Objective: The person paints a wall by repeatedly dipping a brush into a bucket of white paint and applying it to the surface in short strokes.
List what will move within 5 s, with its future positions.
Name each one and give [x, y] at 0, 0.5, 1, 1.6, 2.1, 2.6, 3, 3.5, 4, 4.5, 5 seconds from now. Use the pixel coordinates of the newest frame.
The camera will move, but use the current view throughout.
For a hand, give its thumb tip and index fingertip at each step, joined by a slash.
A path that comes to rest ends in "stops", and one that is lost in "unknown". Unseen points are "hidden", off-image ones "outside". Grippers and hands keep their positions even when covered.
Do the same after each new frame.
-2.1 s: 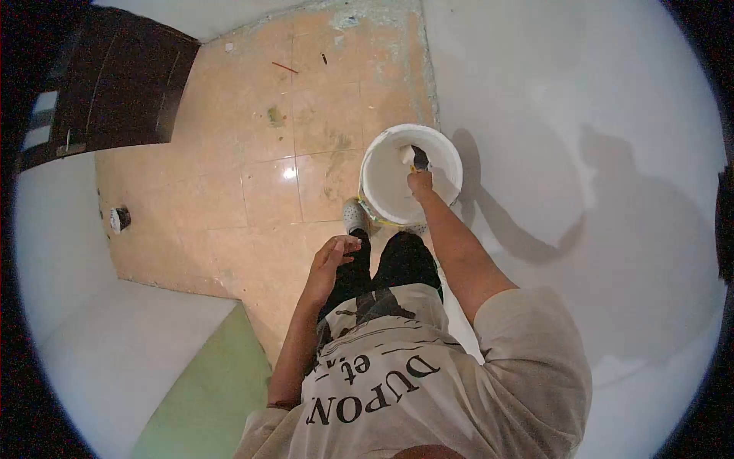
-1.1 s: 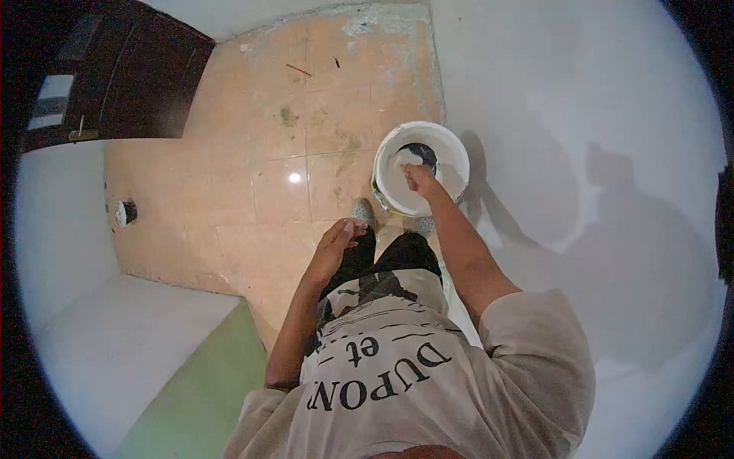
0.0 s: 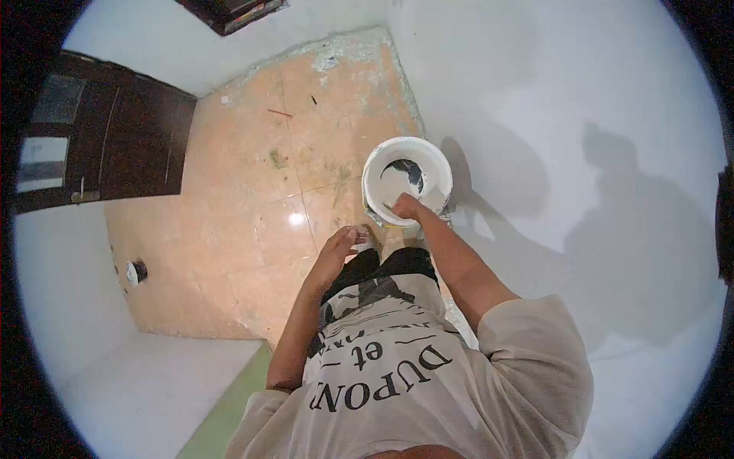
paintbrush with yellow and red handle: [391, 203] [417, 186] [441, 199] [555, 243] hidden [683, 268] hidden [716, 269] [649, 270] hidden [693, 269]
left hand: [353, 230]/[365, 233] [380, 225]/[385, 224] [425, 235]/[424, 227] [472, 242]/[476, 240] [621, 328]/[624, 292] [642, 422]/[651, 375] [638, 415]/[648, 378] [634, 394]/[643, 374] [632, 391]/[636, 358] [617, 399]/[620, 366] unknown
right hand: [392, 210]/[396, 210] [427, 208]/[424, 213] [447, 242]/[437, 227] [527, 274]/[542, 249] unknown

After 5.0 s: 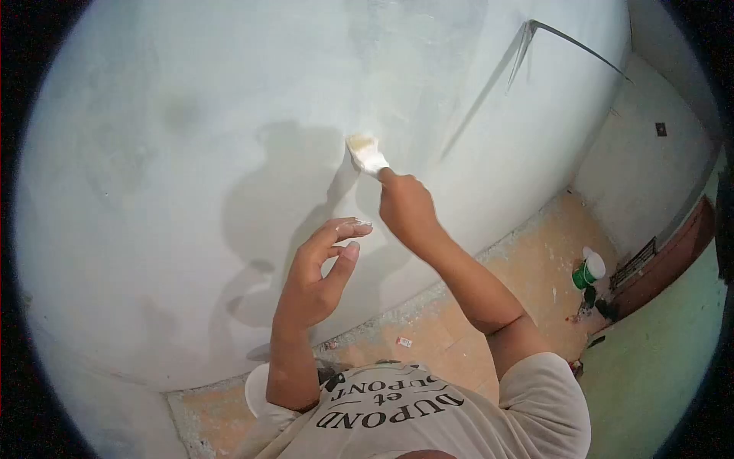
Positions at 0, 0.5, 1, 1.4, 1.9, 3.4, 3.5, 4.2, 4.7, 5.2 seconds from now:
paintbrush with yellow and red handle: [375, 164] [419, 113] [400, 202] [417, 154] [418, 106] [379, 133] [376, 166] [402, 96] [398, 61] [374, 182]
left hand: [355, 245]/[366, 232] [357, 267]/[370, 258] [358, 258]/[373, 251] [362, 266]/[376, 257] [366, 271]/[382, 261] [354, 276]/[370, 270] [355, 275]/[371, 269] [364, 294]/[376, 282] [356, 267]/[372, 249] [355, 263]/[367, 247]
right hand: [392, 190]/[390, 173] [427, 123]/[416, 141] [408, 201]/[407, 223] [427, 144]/[430, 164] [433, 113]/[428, 148] [382, 145]/[377, 177] [376, 176]/[371, 204] [415, 89]/[421, 106] [410, 90]/[414, 77] [399, 195]/[389, 187]

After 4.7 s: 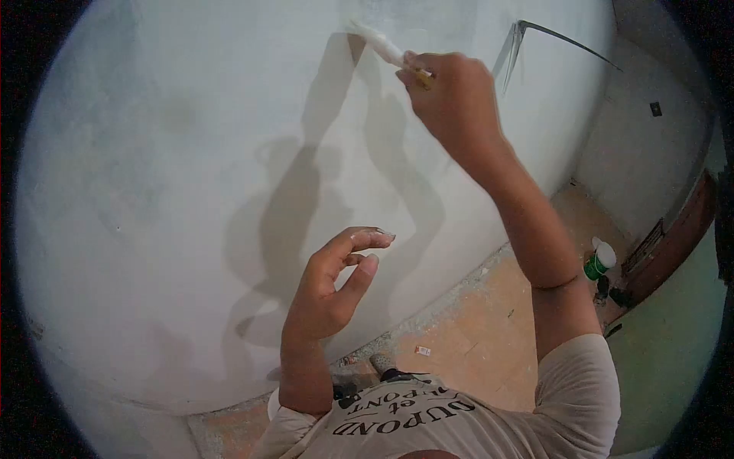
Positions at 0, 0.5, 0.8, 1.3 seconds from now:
paintbrush with yellow and red handle: [395, 56] [382, 183] [391, 156] [376, 22]
left hand: [372, 260]/[387, 243] [371, 258]/[381, 243] [375, 254]/[384, 236] [346, 143]/[356, 135]
right hand: [409, 82]/[411, 70] [408, 194]/[397, 188] [417, 161]/[407, 152] [392, 16]/[392, 14]

